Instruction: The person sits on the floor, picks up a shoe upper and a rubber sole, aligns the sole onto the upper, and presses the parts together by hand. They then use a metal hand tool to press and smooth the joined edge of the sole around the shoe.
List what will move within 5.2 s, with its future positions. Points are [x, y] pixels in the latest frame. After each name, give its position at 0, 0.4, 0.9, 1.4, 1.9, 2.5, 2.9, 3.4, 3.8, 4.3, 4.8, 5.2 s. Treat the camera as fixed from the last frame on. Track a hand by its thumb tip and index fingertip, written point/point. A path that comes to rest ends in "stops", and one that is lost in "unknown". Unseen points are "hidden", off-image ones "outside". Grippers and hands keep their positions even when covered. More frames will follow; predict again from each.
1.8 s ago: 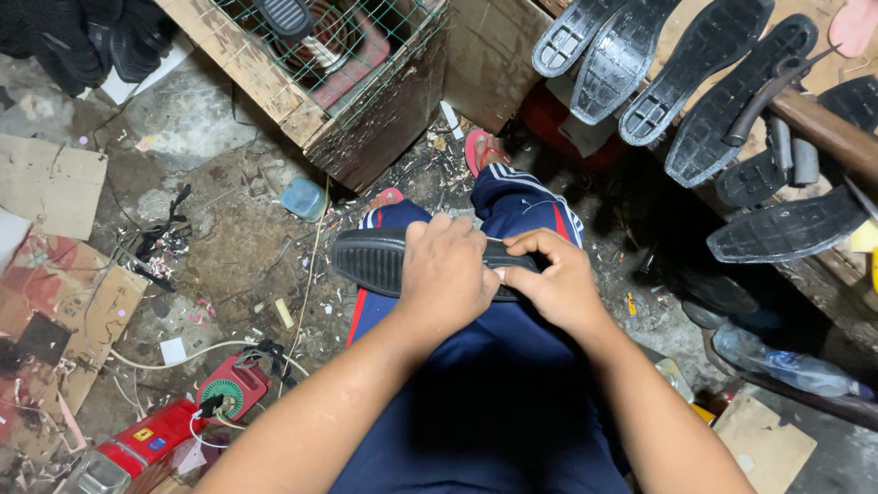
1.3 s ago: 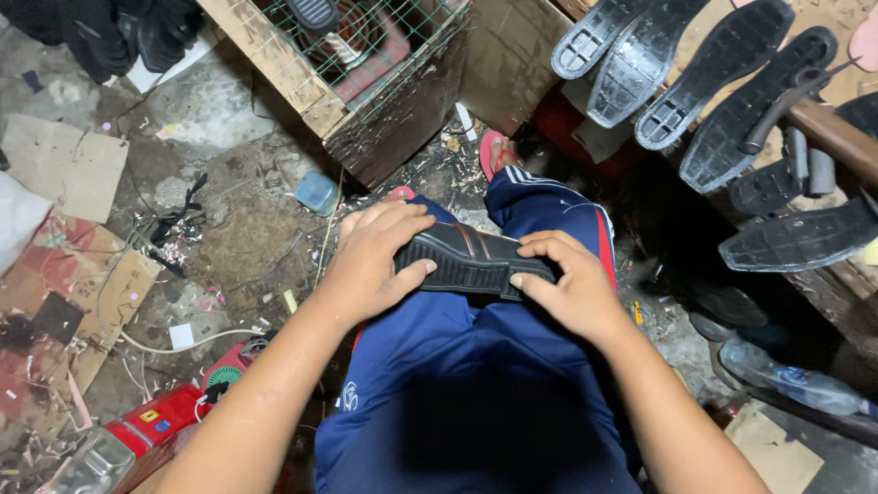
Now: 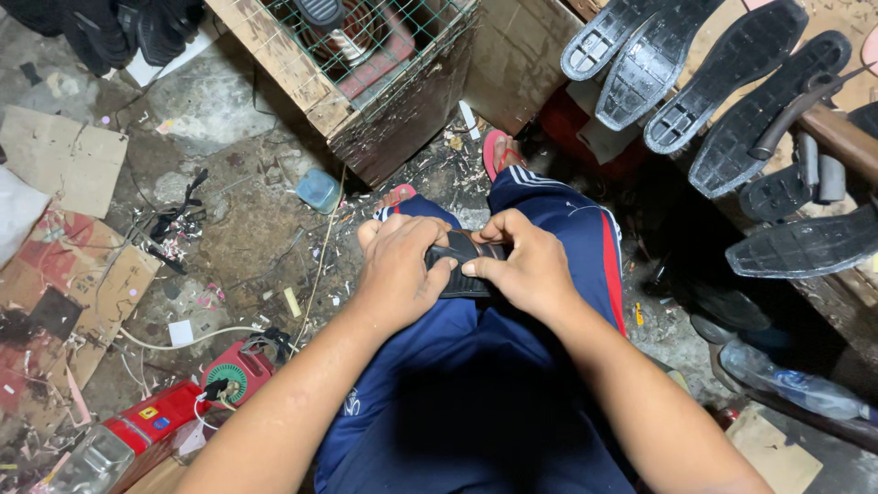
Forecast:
black shoe with brown straps and ribbed sole: [462, 258] [446, 270] [440, 268] [424, 272] [419, 271] [414, 270] [426, 267] [575, 262] [525, 252] [513, 257] [521, 266] [521, 265]
left hand: [448, 265]/[443, 243] [444, 269]/[436, 248] [431, 273]/[424, 227] [401, 269]/[387, 255] [405, 279]/[388, 259] [401, 275]/[381, 252] [395, 272]/[366, 227] [541, 296]/[603, 212] [514, 284]/[520, 227] [502, 287]/[517, 234] [535, 305]/[533, 235] [544, 293]/[538, 245]
right hand: [470, 267]/[490, 238] [443, 280]/[458, 253] [448, 278]/[466, 242] [440, 281]/[435, 251] [427, 287]/[427, 253] [417, 283]/[422, 247] [438, 249]/[438, 212] [578, 290]/[599, 239] [575, 273]/[608, 227] [548, 269]/[560, 249] [541, 284]/[572, 266] [562, 287]/[574, 264]

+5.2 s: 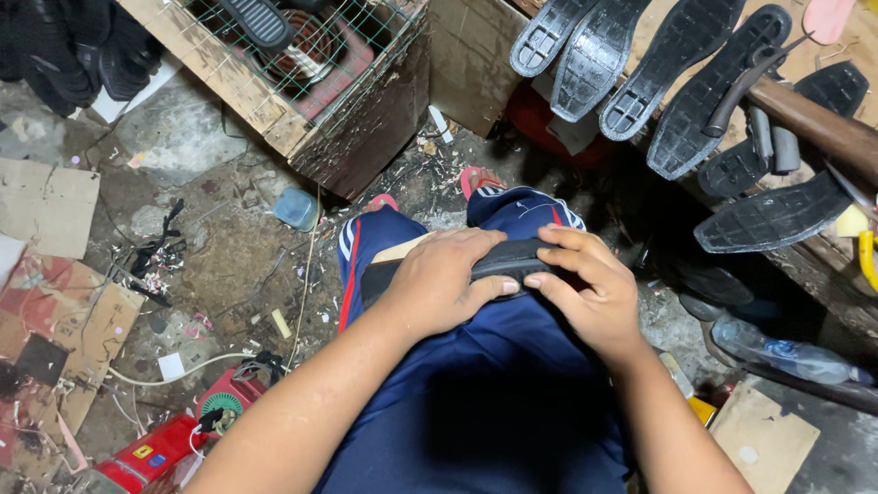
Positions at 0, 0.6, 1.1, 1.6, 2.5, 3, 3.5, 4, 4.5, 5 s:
black shoe with brown straps and ribbed sole: [491, 263] [497, 265] [480, 268] [477, 280] [457, 282] [308, 273] [258, 295] [253, 323] [298, 309] [335, 308]
left hand: [515, 289]/[505, 242] [514, 280]/[499, 246] [496, 282]/[488, 244] [511, 314]/[487, 252] [488, 314]/[458, 261] [299, 296]/[271, 240] [248, 307]/[194, 267] [274, 333]/[237, 292] [328, 319]/[286, 280] [372, 331]/[325, 273]
right hand: [534, 282]/[544, 257] [535, 284]/[552, 255] [528, 275]/[543, 265] [515, 292]/[552, 260] [504, 299]/[554, 244] [347, 304]/[342, 256] [290, 305]/[284, 266] [294, 336]/[295, 313] [355, 318]/[337, 273] [362, 323]/[363, 299]

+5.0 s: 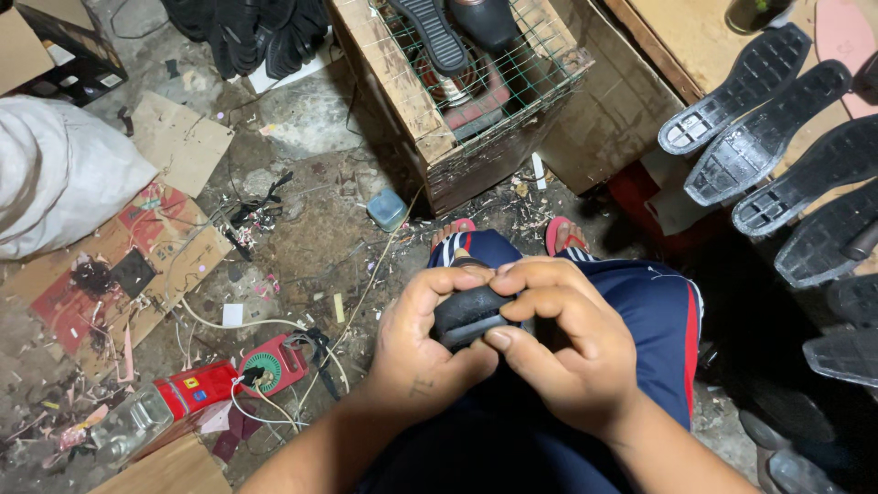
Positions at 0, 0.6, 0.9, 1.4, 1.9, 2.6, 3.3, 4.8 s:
black shoe with brown straps and ribbed sole: [473, 313] [513, 297] [539, 286] [568, 302] [529, 296] [550, 314] [506, 305] [526, 265]
left hand: [491, 344]/[470, 280] [533, 339]/[524, 263] [552, 325]/[558, 267] [579, 345]/[584, 288] [649, 359]/[639, 278] [495, 337]/[495, 290] [505, 326]/[499, 287] [528, 216]/[524, 222]
right hand: [497, 334]/[511, 313] [551, 322]/[567, 264] [571, 320]/[582, 286] [601, 323]/[628, 301] [652, 352]/[660, 317] [619, 335]/[629, 303] [516, 324]/[530, 305] [542, 304]/[546, 247]

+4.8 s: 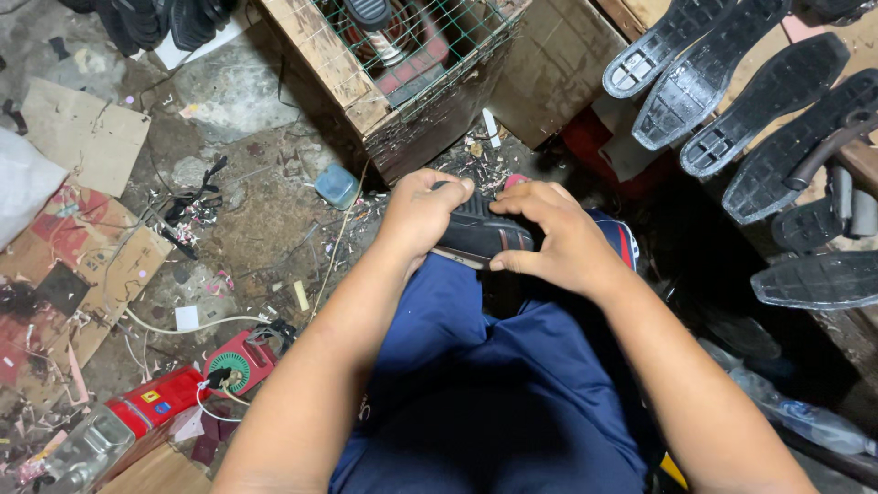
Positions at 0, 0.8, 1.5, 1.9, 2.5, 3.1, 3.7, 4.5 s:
black shoe with brown straps and ribbed sole: [477, 231] [518, 257] [496, 251] [512, 254] [517, 256] [525, 260] [484, 309] [473, 305]
cobbler's hammer with wooden handle: [856, 155] [868, 164] [600, 294] [607, 284] [601, 263] [653, 302] [599, 299] [570, 294]
left hand: [475, 178]/[472, 185] [463, 236]/[452, 220] [460, 238]/[450, 226] [464, 242]/[456, 232] [467, 241]/[458, 231] [472, 238]/[461, 222] [460, 242]/[466, 220] [467, 244]/[466, 234]
right hand: [498, 269]/[496, 209] [831, 209]/[873, 190] [596, 356]/[606, 327] [574, 334]/[592, 301] [601, 332]/[619, 312] [631, 348]/[647, 340] [579, 303]/[578, 335] [529, 302]/[535, 317]

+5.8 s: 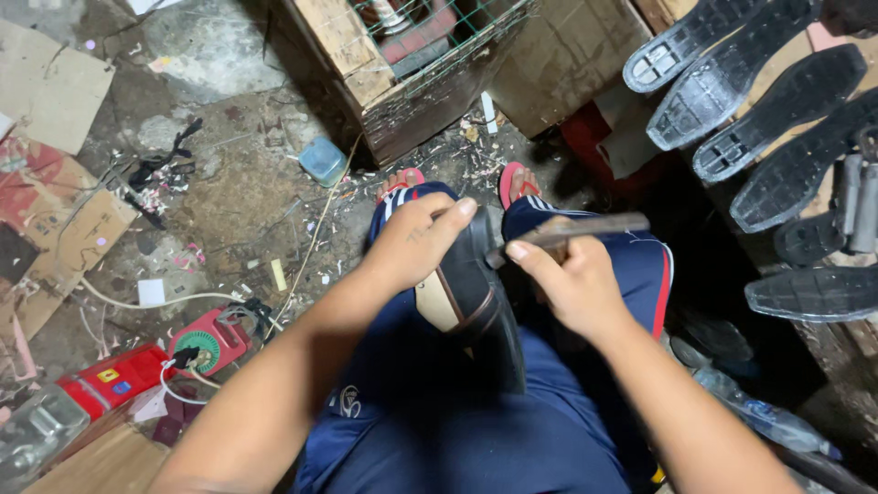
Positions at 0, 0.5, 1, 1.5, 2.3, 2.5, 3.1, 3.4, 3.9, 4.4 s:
black shoe with brown straps and ribbed sole: [471, 295] [482, 294] [500, 281] [495, 310] [426, 313] [434, 247] [452, 221] [455, 229] [459, 220] [436, 210]
cobbler's hammer with wooden handle: [562, 235] [574, 202] [668, 298] [613, 315] [564, 357] [565, 326] [549, 297] [560, 288] [566, 268] [548, 303]
left hand: [470, 209]/[459, 229] [479, 207]/[465, 234] [510, 347]/[495, 239] [479, 364]/[493, 304] [422, 337]/[429, 287] [431, 297]/[399, 234] [453, 285]/[404, 217] [449, 287]/[419, 221] [459, 282]/[415, 221] [438, 248]/[410, 210]
right hand: [516, 252]/[524, 260] [529, 219]/[538, 233] [636, 313]/[648, 311] [571, 330]/[586, 335] [508, 390]/[542, 377] [516, 343]/[531, 343] [498, 310]/[516, 323] [513, 296]/[529, 307] [507, 288]/[531, 300] [490, 298]/[517, 313]

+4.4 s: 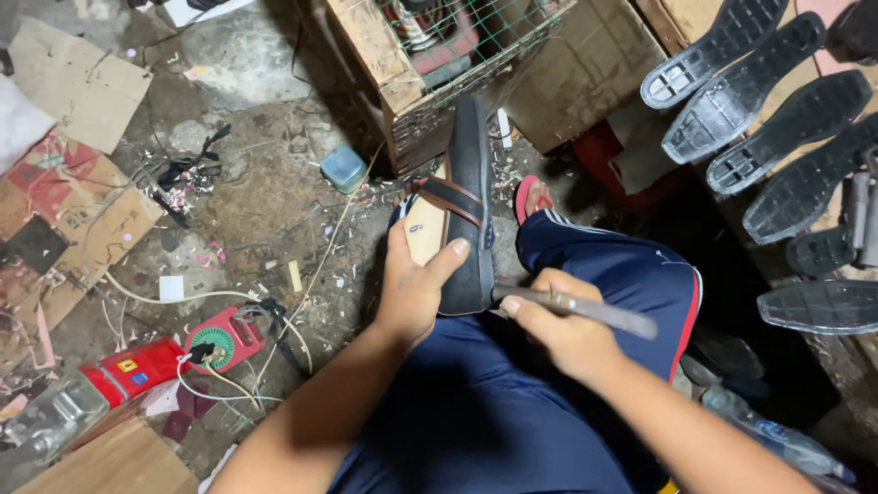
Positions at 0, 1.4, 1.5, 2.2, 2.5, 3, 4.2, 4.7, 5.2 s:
black shoe with brown straps and ribbed sole: [460, 213] [475, 289] [473, 292] [482, 300] [485, 298] [481, 296] [529, 283] [534, 298] [466, 303]
cobbler's hammer with wooden handle: [565, 305] [576, 292] [564, 285] [588, 273] [594, 256] [594, 227] [667, 343] [675, 329] [570, 402]
left hand: [461, 249]/[434, 213] [450, 189]/[473, 214] [453, 189]/[484, 216] [478, 189]/[478, 224] [507, 231]/[481, 216] [501, 255]/[495, 238] [519, 338]/[534, 232] [532, 336]/[541, 240] [431, 285]/[494, 313]
right hand: [509, 298]/[535, 313] [534, 313]/[543, 311] [518, 306]/[533, 305] [540, 277]/[553, 278] [554, 260]/[561, 268] [545, 241]/[555, 247] [593, 343]/[616, 335] [607, 328]/[631, 316] [504, 412]/[554, 380]

